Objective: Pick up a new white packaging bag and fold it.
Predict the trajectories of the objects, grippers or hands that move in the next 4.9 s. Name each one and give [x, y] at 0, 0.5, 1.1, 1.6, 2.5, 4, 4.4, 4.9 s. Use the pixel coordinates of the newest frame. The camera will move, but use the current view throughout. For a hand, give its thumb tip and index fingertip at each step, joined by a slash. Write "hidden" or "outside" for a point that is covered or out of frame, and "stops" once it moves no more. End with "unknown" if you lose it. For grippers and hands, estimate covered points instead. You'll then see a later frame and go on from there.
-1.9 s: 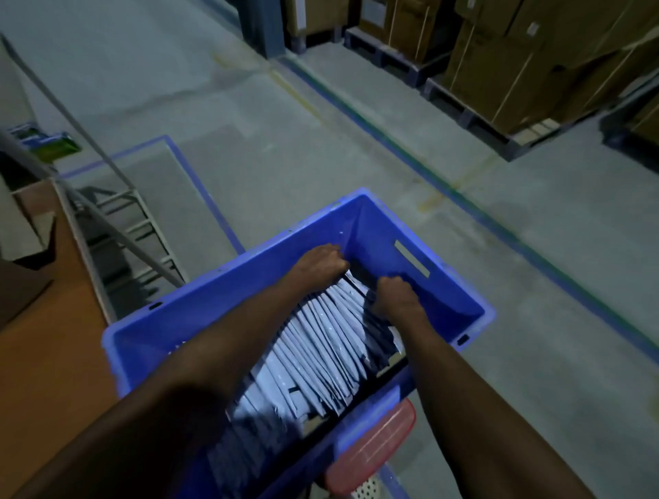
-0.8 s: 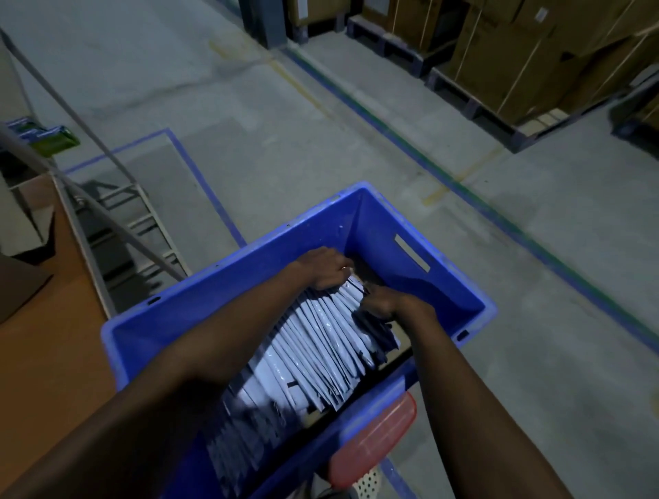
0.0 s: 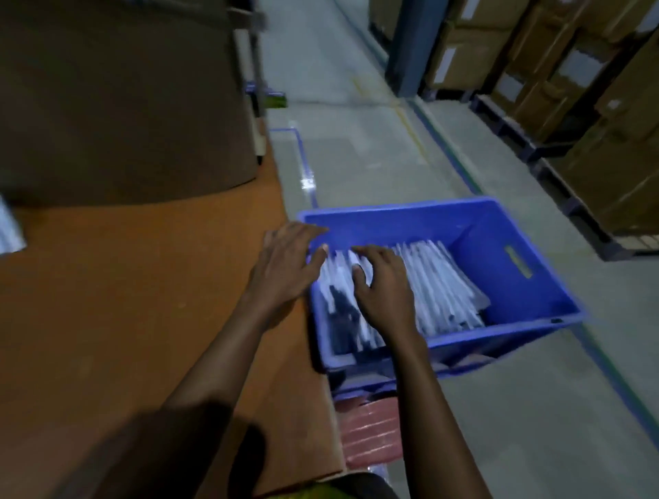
white packaging bag with black stripe: hidden outside outside outside [112, 327] stops
left hand: [322, 247]/[323, 234] outside outside outside [118, 338]/[112, 305] [79, 332]/[78, 301] [106, 337]/[108, 303] [127, 363]/[134, 337]
right hand: [357, 267]/[356, 252] outside outside [57, 247]/[59, 250] [130, 325]/[137, 295] [96, 327]/[100, 296] [141, 313]/[152, 279] [162, 336]/[168, 335]

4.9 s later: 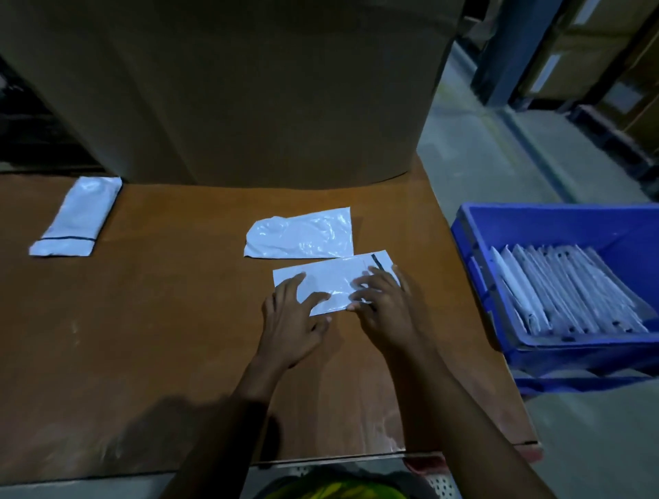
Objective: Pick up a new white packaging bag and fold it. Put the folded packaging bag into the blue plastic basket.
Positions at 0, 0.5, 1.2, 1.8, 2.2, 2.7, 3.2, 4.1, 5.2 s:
white packaging bag with black stripe: [335, 282] [378, 279] outside [630, 280] [617, 287] [610, 295] [623, 270] hidden hidden
crinkled white packaging bag: [301, 236] [301, 236] [301, 236] hidden hidden hidden hidden [300, 237] [348, 274]
left hand: [328, 316]/[326, 296] [338, 279]/[348, 272] [627, 215]/[640, 217] [591, 257]/[602, 261] [618, 263]/[612, 270] [612, 276]/[599, 278] [635, 253]/[607, 259] [297, 253]/[296, 235] [345, 264]/[337, 236]
right hand: [352, 298]/[354, 298] [386, 292]/[393, 275] outside outside [621, 286]/[612, 291] [622, 296]/[608, 300] [650, 286]/[642, 280] [346, 252]/[342, 240] [357, 259]/[359, 239]

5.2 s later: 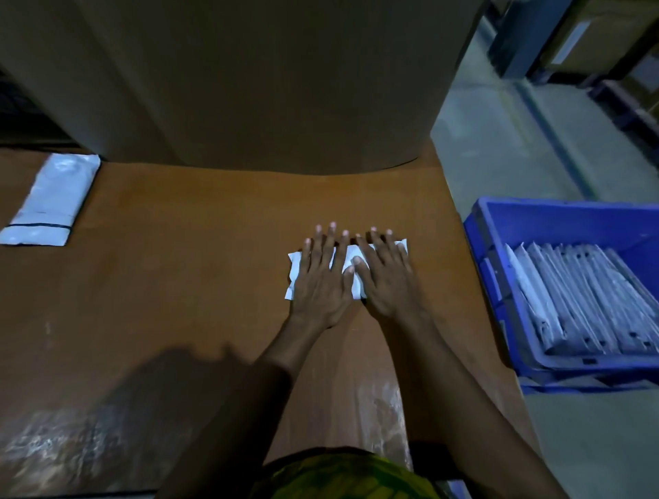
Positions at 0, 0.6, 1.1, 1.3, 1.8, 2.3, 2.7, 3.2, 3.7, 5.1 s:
crinkled white packaging bag: [349, 270] [350, 268] [349, 266] [348, 267] [350, 268] [347, 266] [351, 264] [353, 268] [379, 266] outside
left hand: [346, 265]/[339, 233] [349, 268]/[343, 237] [349, 267]/[343, 236] [348, 270]/[341, 236] [294, 287]/[278, 260] [334, 266]/[329, 236] [343, 268]/[342, 238] [339, 278]/[328, 246] [338, 267]/[346, 255] [618, 269]/[626, 268]
right hand: [360, 261]/[363, 236] [361, 267]/[373, 237] [361, 263]/[372, 235] [360, 264]/[371, 236] [322, 261]/[321, 235] [356, 261]/[361, 233] [356, 268]/[365, 239] [370, 282]/[376, 260] [410, 270]/[414, 257] outside

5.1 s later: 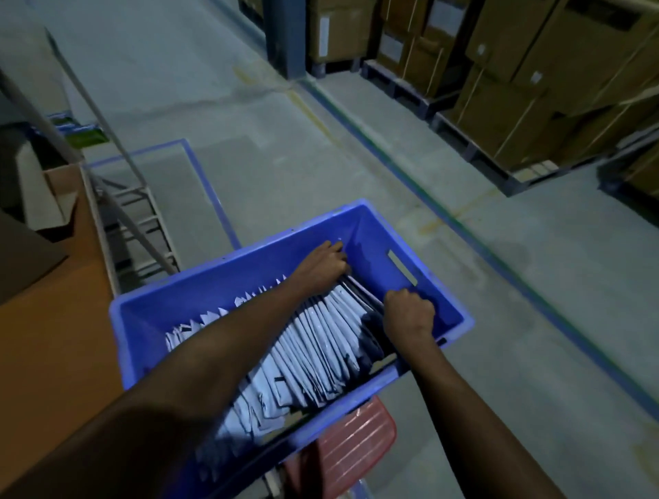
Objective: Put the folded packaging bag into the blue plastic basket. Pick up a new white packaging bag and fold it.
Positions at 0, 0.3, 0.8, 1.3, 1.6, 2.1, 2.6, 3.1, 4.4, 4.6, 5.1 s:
crinkled white packaging bag: [364, 293] [364, 292] [367, 301] [364, 297] [345, 294] hidden hidden hidden hidden hidden hidden
left hand: [333, 282]/[337, 280] [338, 274]/[353, 269] [357, 279]/[352, 284] [351, 276]/[350, 276] [294, 294]/[288, 281] outside outside outside outside outside outside
right hand: [396, 300]/[393, 298] [386, 307]/[395, 308] [375, 303]/[375, 317] [377, 306]/[375, 310] [340, 301]/[340, 291] outside outside outside outside/[27, 419] outside/[30, 407] outside/[35, 410]

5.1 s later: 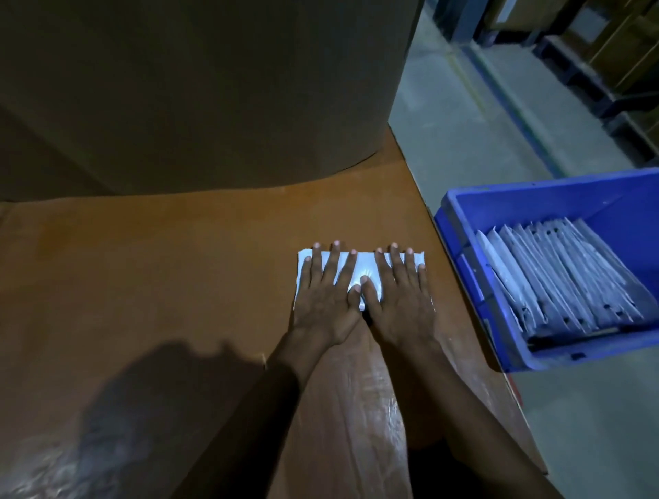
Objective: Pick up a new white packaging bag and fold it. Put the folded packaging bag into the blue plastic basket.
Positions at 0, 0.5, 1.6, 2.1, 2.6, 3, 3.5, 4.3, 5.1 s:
white packaging bag with black stripe: [362, 278] [361, 279] [360, 283] [361, 281] [362, 287] [357, 285] [364, 306] [656, 236] [643, 252]
left hand: [357, 285]/[350, 251] [356, 282]/[350, 248] [351, 289]/[352, 257] [353, 286]/[353, 257] [322, 290]/[321, 258] [339, 279]/[334, 235] [333, 306]/[325, 283] [591, 187]/[591, 181] [599, 230]/[598, 234]
right hand: [370, 280]/[384, 252] [368, 279]/[372, 250] [370, 294]/[375, 260] [366, 288]/[373, 258] [353, 296]/[350, 265] [368, 281]/[370, 244] [396, 293]/[406, 280] outside outside

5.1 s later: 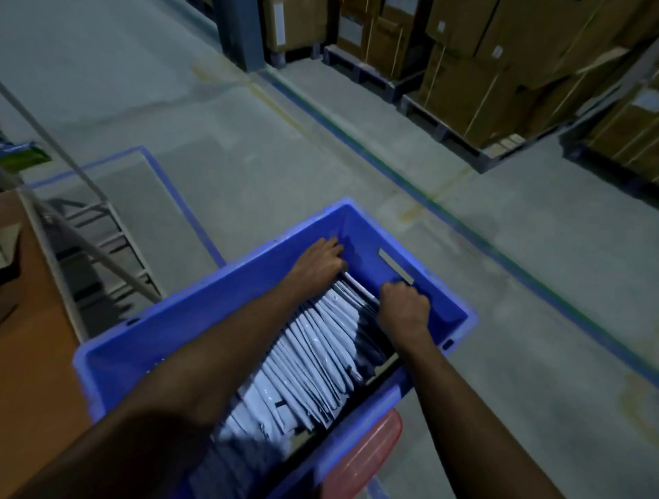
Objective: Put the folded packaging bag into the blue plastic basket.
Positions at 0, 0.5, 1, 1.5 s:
white packaging bag with black stripe: [361, 290] [362, 286] [360, 298] [344, 284]
left hand: [329, 274]/[332, 276] [342, 271]/[349, 271] [352, 279]/[348, 281] [284, 328]/[257, 308]
right hand: [391, 300]/[389, 291] [366, 298]/[372, 292] [354, 296]/[367, 295] [310, 344]/[325, 291]

